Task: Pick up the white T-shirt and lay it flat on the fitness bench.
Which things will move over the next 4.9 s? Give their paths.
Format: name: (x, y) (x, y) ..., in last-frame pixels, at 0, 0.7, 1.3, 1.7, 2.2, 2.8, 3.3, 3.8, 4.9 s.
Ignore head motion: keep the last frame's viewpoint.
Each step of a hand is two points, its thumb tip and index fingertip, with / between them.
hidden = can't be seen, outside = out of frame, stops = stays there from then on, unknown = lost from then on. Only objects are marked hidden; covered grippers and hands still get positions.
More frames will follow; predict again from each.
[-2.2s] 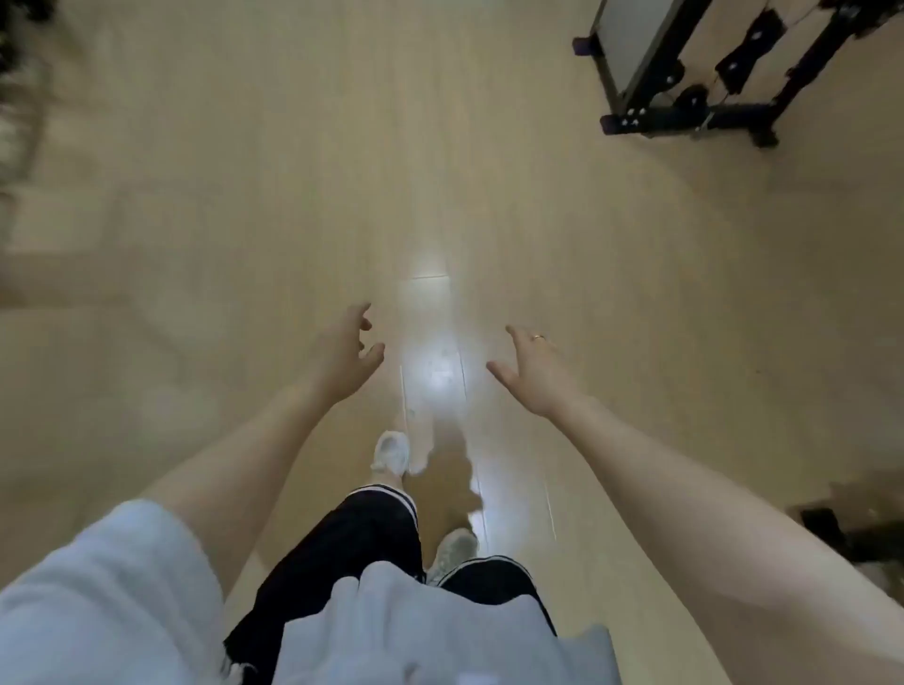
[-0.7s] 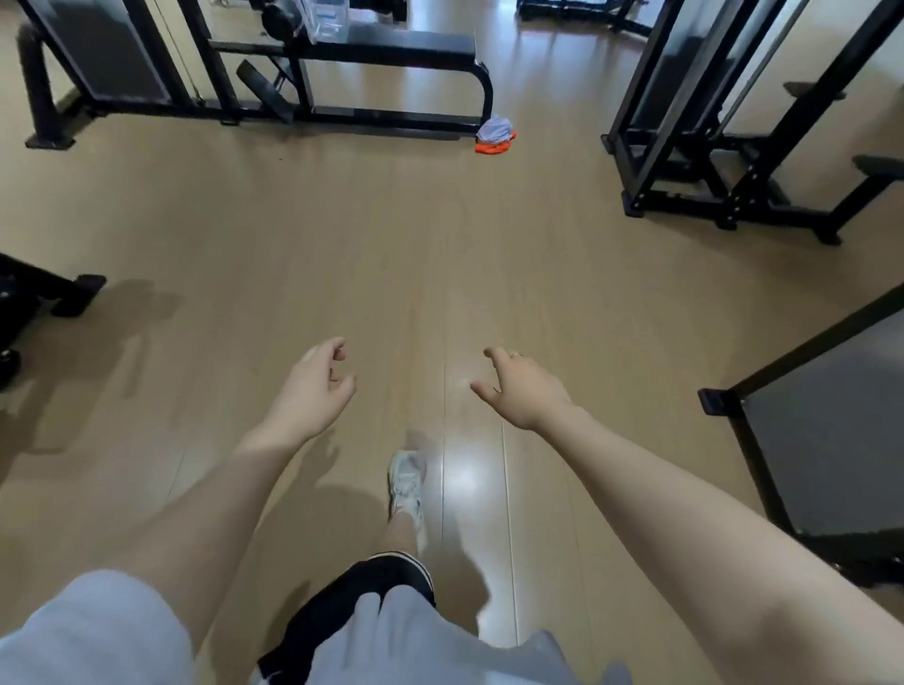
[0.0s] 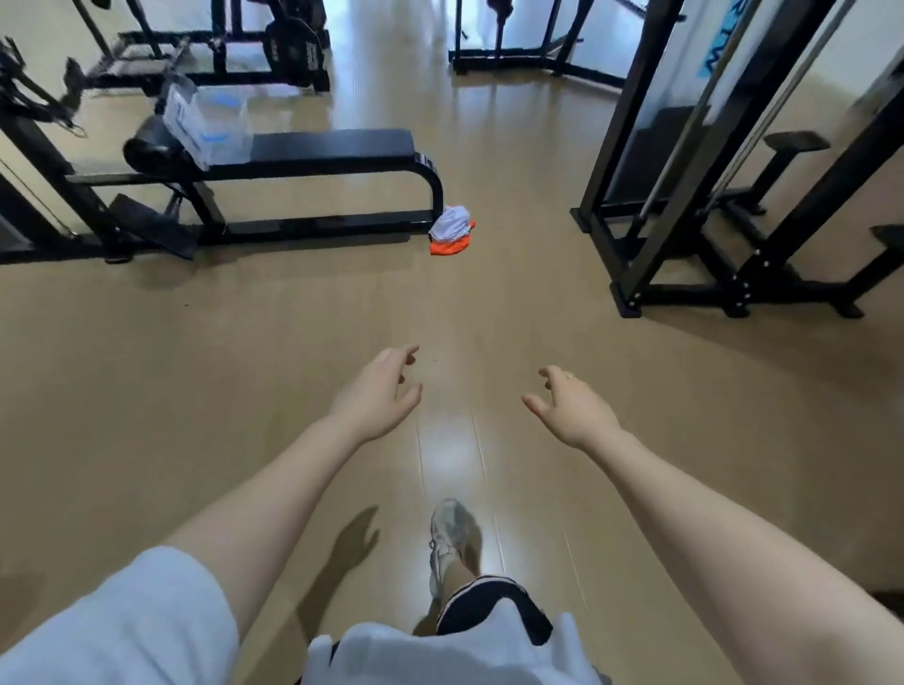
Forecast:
white sleeveless T-shirt: (451, 223) (451, 223) (451, 223) (451, 223) (453, 223) (473, 129) (478, 9) outside outside
left hand: (417, 380)/(415, 341) (374, 131)/(370, 120) (439, 71)/(441, 71) (458, 114)/(459, 115) (459, 192)/(458, 192) (474, 126)/(478, 131) (469, 10)/(462, 8) outside outside
right hand: (524, 394)/(541, 372) (437, 138)/(447, 137) (479, 94)/(487, 101) (472, 131)/(476, 137) (463, 221)/(462, 221) (476, 127)/(475, 133) (492, 9)/(490, 1) outside outside

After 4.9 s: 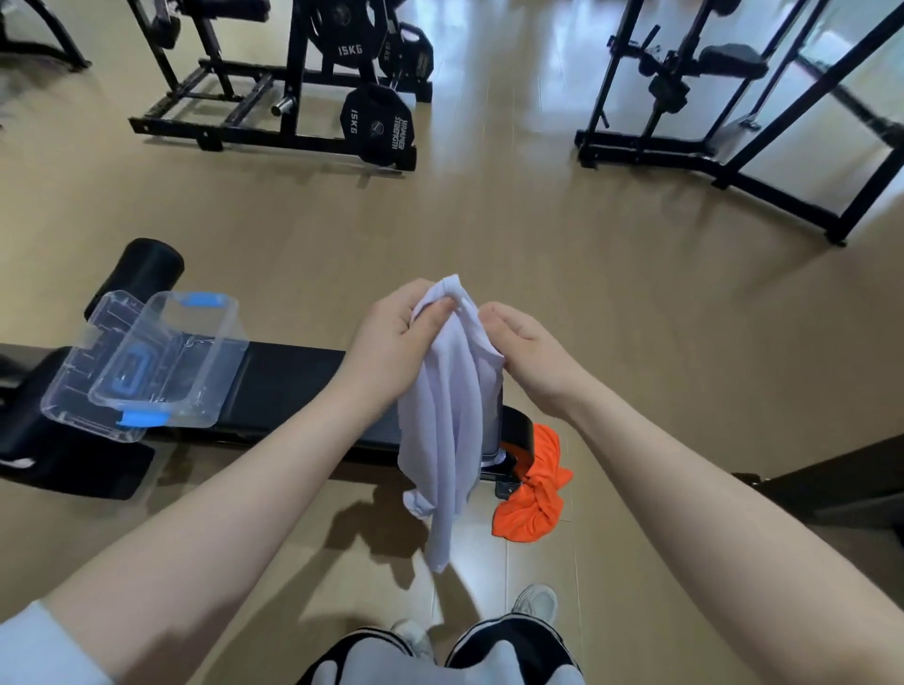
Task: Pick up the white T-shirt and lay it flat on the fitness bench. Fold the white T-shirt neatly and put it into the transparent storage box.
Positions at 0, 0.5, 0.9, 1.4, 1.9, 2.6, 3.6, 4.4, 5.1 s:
white sleeveless T-shirt: (449, 410) (451, 410) (455, 432) (455, 451) (474, 396) (609, 396) (462, 368) (338, 386) (381, 399)
left hand: (449, 296)/(448, 323) (379, 352)/(383, 355) (467, 376)/(463, 359) (481, 364)/(483, 358) (506, 298)/(519, 298) (602, 339)/(592, 346) (385, 352)/(385, 359) (228, 423)/(220, 427) (373, 347)/(375, 350)
right hand: (469, 313)/(468, 339) (476, 362)/(500, 375) (450, 373)/(458, 376) (484, 347)/(485, 339) (498, 380)/(496, 379) (648, 340)/(659, 335) (443, 291)/(435, 294) (286, 334)/(280, 334) (426, 361)/(429, 368)

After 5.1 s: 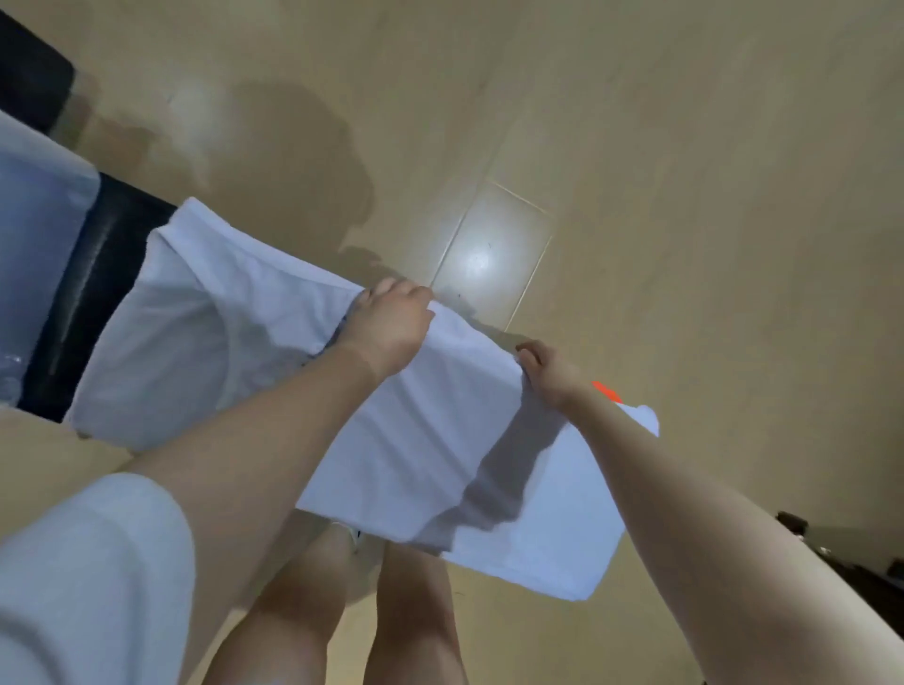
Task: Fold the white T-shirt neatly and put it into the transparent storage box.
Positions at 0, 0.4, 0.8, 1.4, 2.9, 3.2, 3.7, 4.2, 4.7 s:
white sleeveless T-shirt: (410, 431) (417, 416) (398, 410) (400, 422) (377, 479) (360, 518) (388, 421) (383, 445) (365, 523)
left hand: (425, 302)/(424, 292) (432, 296)/(415, 305) (450, 294)/(437, 262) (443, 450)/(466, 386) (279, 549)/(305, 530) (276, 599)/(279, 595) (301, 518)/(307, 499) (341, 471)/(358, 476) (293, 565)/(295, 555)
right hand: (522, 352)/(517, 352) (528, 342)/(540, 355) (563, 343)/(549, 342) (464, 463)/(486, 408) (378, 554)/(360, 549) (385, 607)/(378, 623) (403, 540)/(401, 522) (417, 497)/(403, 492) (402, 587)/(396, 601)

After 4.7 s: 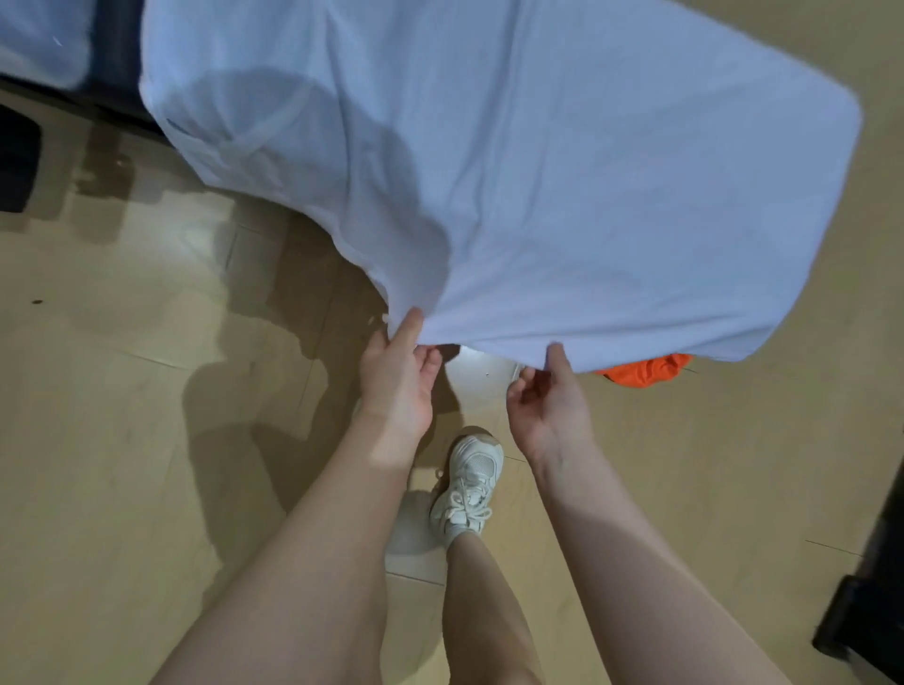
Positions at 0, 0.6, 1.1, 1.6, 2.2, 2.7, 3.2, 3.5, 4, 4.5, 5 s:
white sleeveless T-shirt: (516, 177) (542, 39) (591, 110) (682, 94) (668, 97) (711, 71) (585, 94) (546, 89) (493, 43) (479, 48) (469, 22)
left hand: (419, 308)/(417, 304) (495, 108)/(466, 107) (651, 301)/(670, 260) (646, 302)/(662, 289) (722, 233)/(707, 220) (715, 238)/(710, 226) (584, 219)/(584, 175) (436, 195)/(434, 148) (399, 107)/(392, 119) (242, 165)/(206, 185) (200, 127)/(198, 142)
right hand: (544, 344)/(541, 354) (680, 197)/(660, 204) (690, 334)/(684, 334) (814, 337)/(827, 347) (773, 290)/(792, 267) outside (794, 249)/(774, 227) (605, 176)/(566, 180) (485, 88)/(497, 106) (459, 142)/(456, 109) (486, 86)/(477, 77)

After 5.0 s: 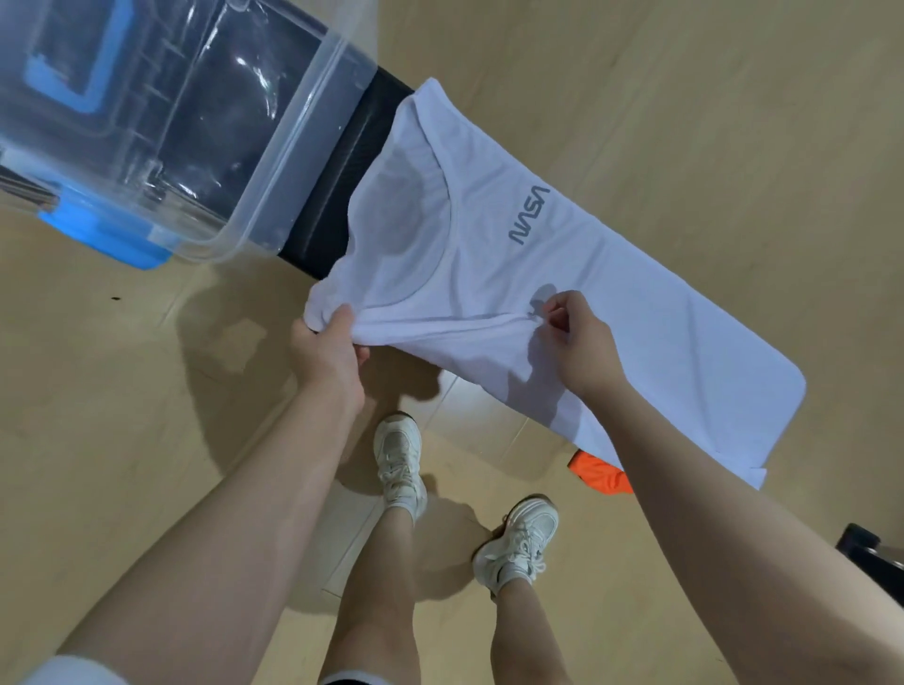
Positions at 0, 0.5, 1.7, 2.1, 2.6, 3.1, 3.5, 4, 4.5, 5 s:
white sleeveless T-shirt: (551, 282) (555, 276) (578, 315) (579, 310) (579, 310) (562, 320) (535, 325) (582, 290) (576, 329) (577, 316)
left hand: (347, 307)/(340, 310) (362, 257)/(315, 247) (647, 446)/(611, 370) (659, 433)/(637, 363) (631, 390)/(605, 325) (613, 201)/(601, 197) (593, 224)/(581, 230) (628, 188)/(639, 173) (555, 302)/(550, 281) (643, 343)/(668, 334)
right hand: (551, 325)/(546, 313) (556, 311)/(561, 296) (750, 459)/(745, 462) (668, 462)/(688, 420) (718, 473)/(716, 455) (692, 263)/(674, 260) (617, 253)/(607, 264) (691, 239)/(684, 239) (710, 352)/(684, 356) (771, 360)/(757, 342)

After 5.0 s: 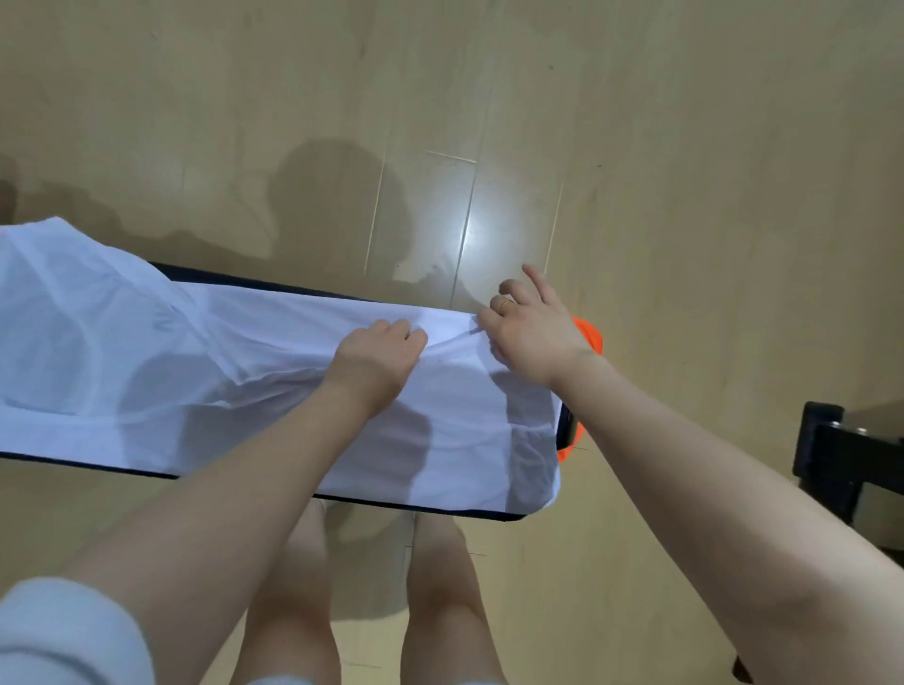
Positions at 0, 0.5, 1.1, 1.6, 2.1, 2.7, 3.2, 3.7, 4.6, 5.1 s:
white sleeveless T-shirt: (268, 388) (291, 390) (306, 392) (311, 381) (308, 380) (266, 380) (262, 371) (197, 370) (186, 412) (82, 412)
left hand: (372, 377)/(387, 361) (377, 398)/(397, 393) (421, 349)/(421, 327) (427, 309)/(410, 316) (415, 343)/(407, 295) (144, 324)/(161, 301) (55, 251)/(123, 224) outside outside outside
right hand: (515, 340)/(502, 323) (566, 398)/(562, 387) (568, 365)/(573, 373) (592, 362)/(586, 361) (588, 351)/(604, 336) (263, 375)/(284, 360) (197, 344)/(180, 316) (142, 338)/(138, 306) (13, 289)/(24, 260) outside

